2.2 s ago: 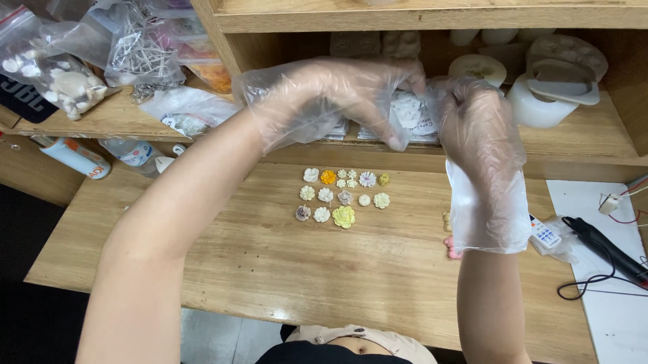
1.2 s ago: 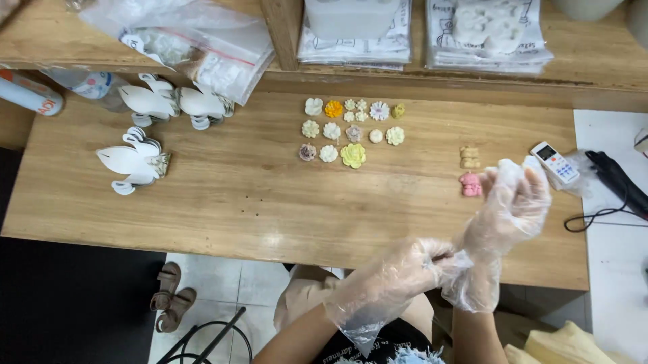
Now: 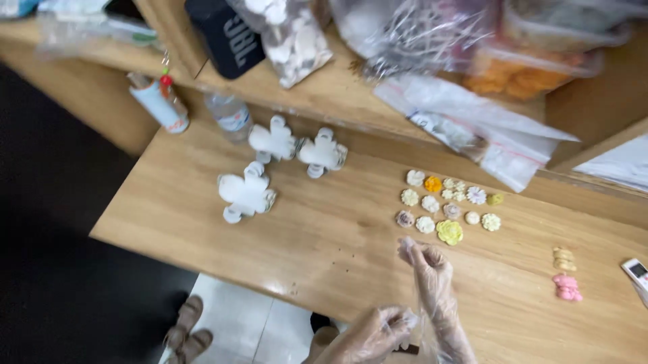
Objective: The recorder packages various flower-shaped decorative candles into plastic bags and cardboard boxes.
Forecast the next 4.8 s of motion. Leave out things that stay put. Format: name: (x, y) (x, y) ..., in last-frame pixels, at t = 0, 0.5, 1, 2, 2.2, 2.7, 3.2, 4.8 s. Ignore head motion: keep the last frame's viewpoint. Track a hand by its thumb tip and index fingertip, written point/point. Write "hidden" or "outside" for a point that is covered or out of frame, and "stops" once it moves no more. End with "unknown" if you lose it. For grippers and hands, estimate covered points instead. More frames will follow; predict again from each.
left hand: (410, 323)/(404, 329) (416, 304)/(412, 310) (439, 350)/(432, 352) outside unknown
right hand: (412, 245)/(406, 245) (465, 297)/(466, 290) outside/(478, 348) unknown

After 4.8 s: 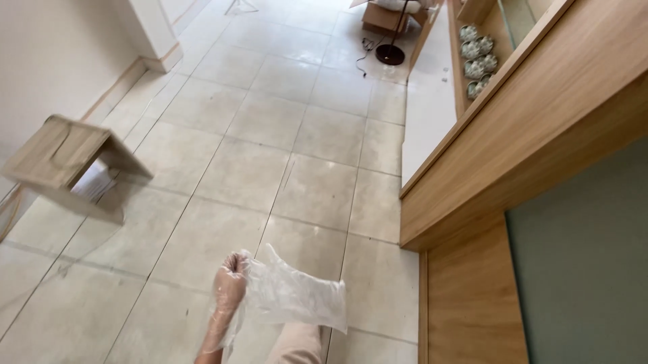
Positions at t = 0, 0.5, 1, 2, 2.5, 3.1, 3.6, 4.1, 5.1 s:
left hand: (243, 256)/(244, 258) (338, 129)/(335, 140) (374, 38)/(374, 48) outside outside outside outside outside (460, 27)/(482, 20)

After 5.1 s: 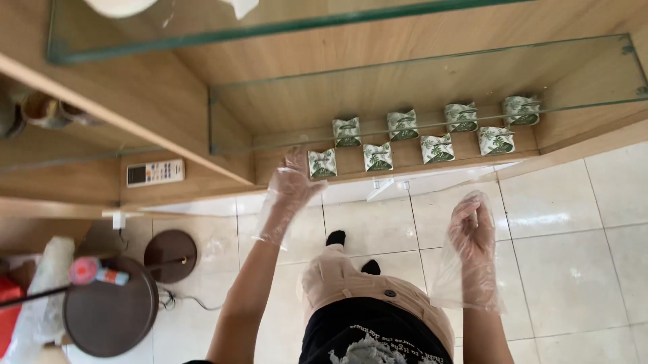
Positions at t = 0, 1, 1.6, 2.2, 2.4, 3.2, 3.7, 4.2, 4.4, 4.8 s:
small green leaf-patterned gift box: (322, 164) (324, 190) (283, 208) (268, 193) (292, 181) (331, 191) (297, 182) (299, 173) (304, 170) (337, 170)
small green leaf-patterned gift box: (346, 131) (346, 131) (346, 131) (321, 150) (333, 185) (311, 223) (282, 215) (280, 200) (283, 196) (318, 195)
small green leaf-patterned gift box: (378, 157) (378, 157) (378, 157) (378, 157) (378, 157) (378, 157) (368, 159) (370, 160) (373, 161) (373, 183)
left hand: (324, 183)/(302, 140) (304, 187)/(302, 156) (230, 200)/(269, 182) (228, 191)/(254, 171) (249, 179)/(281, 165) (288, 186)/(322, 175) (259, 176)/(286, 160) (267, 159)/(295, 149) (272, 154)/(297, 147) (310, 152)/(340, 147)
right hand: (484, 197)/(479, 193) (328, 192)/(330, 181) (328, 137)/(322, 121) (325, 148)/(327, 147) (346, 195)/(348, 189) (332, 224)/(321, 202) (378, 160)/(374, 148) (376, 155)/(379, 148) (371, 156)/(383, 156) (386, 174)/(394, 188)

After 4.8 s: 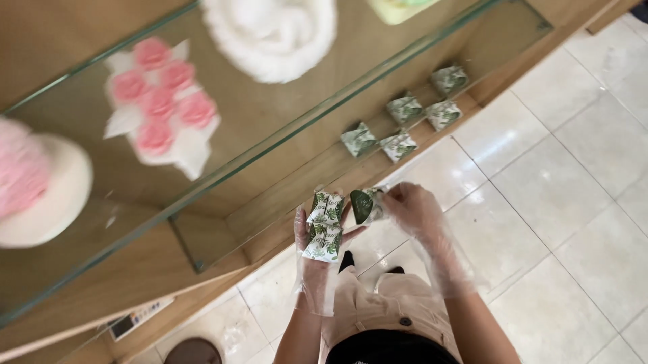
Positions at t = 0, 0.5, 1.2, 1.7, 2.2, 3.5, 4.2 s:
small green leaf-patterned gift box: (326, 208) (445, 205) outside outside outside outside outside
small green leaf-patterned gift box: (322, 242) (430, 236) outside outside outside outside outside
small green leaf-patterned gift box: (368, 205) (480, 221) outside outside outside outside outside
left hand: (299, 210)/(323, 190) (423, 193)/(445, 181) outside outside outside outside outside
right hand: (380, 195)/(392, 203) (493, 218)/(488, 227) outside outside outside outside outside

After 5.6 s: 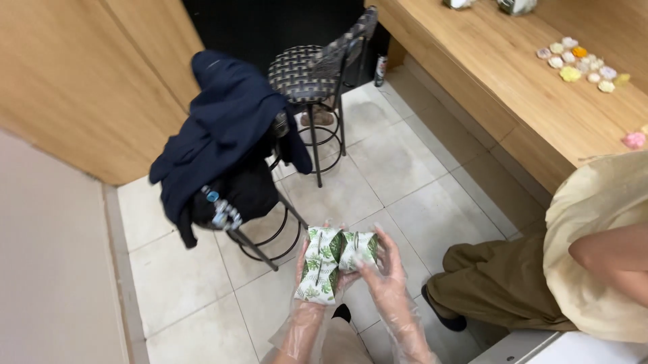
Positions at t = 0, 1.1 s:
small green leaf-patterned gift box: (324, 245) (437, 56)
small green leaf-patterned gift box: (318, 281) (420, 67)
small green leaf-patterned gift box: (358, 251) (451, 90)
left hand: (305, 238)/(329, 219) (422, 48)/(444, 47)
right hand: (360, 258)/(380, 229) (442, 95)/(465, 89)

